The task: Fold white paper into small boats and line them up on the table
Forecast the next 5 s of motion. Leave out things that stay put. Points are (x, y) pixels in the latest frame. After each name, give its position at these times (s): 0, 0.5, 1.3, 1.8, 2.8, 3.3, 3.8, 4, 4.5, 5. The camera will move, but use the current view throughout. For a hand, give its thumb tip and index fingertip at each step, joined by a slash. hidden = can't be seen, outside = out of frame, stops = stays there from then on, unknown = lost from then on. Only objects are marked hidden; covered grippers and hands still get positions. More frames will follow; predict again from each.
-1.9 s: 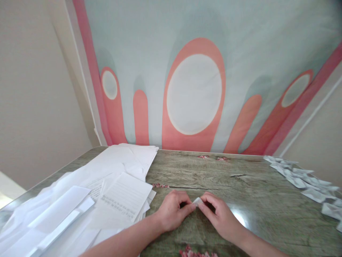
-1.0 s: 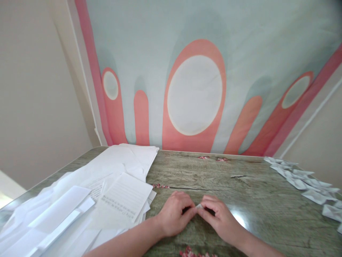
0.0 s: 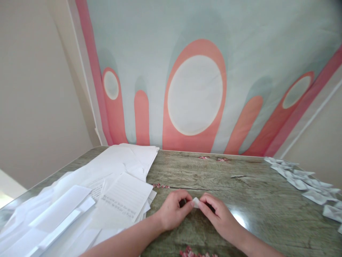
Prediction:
small white paper boat: (196, 203) (196, 208) (195, 201) (195, 202) (198, 202) (196, 195) (197, 197) (196, 197) (197, 203) (196, 206)
left hand: (194, 203)/(193, 209) (195, 205)/(194, 210) (194, 201)/(192, 211) (196, 206)/(193, 214) (198, 207)/(193, 216) (194, 197)/(193, 207) (195, 201)/(193, 206) (194, 200)/(192, 207) (196, 206)/(197, 208) (197, 209)/(196, 211)

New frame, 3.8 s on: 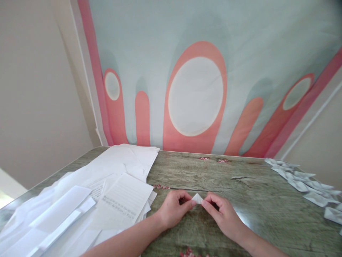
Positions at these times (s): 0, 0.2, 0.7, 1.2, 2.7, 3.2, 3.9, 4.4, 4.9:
small white paper boat: (197, 198) (197, 198) (198, 205) (197, 207) (197, 200) (197, 208) (197, 207) (197, 200) (197, 193)
left hand: (196, 202)/(194, 207) (194, 202)/(193, 208) (197, 207)/(197, 209) (198, 210)/(196, 213) (193, 203)/(194, 205) (195, 209)/(196, 206) (195, 208)/(197, 210) (190, 199)/(192, 202) (188, 192)/(187, 195)
right hand: (203, 201)/(209, 212) (202, 201)/(206, 211) (202, 206)/(201, 210) (202, 205)/(203, 212) (204, 201)/(202, 204) (201, 206)/(199, 210) (201, 207)/(199, 212) (206, 198)/(206, 205) (209, 191)/(208, 195)

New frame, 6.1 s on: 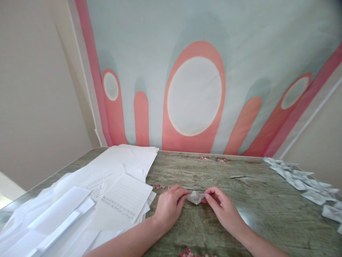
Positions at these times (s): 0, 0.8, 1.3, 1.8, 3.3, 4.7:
small white paper boat: (196, 197) (194, 198) (194, 197) (195, 199) (301, 231) outside
right hand: (206, 195)/(205, 197) (204, 199)/(202, 202) (205, 198)/(204, 202) (204, 199)/(203, 201) (315, 236)/(307, 237) outside

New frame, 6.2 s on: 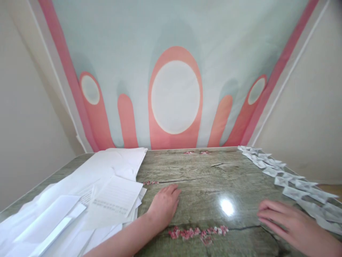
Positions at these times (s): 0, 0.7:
left hand: (175, 201)/(182, 193) (137, 199)/(128, 186)

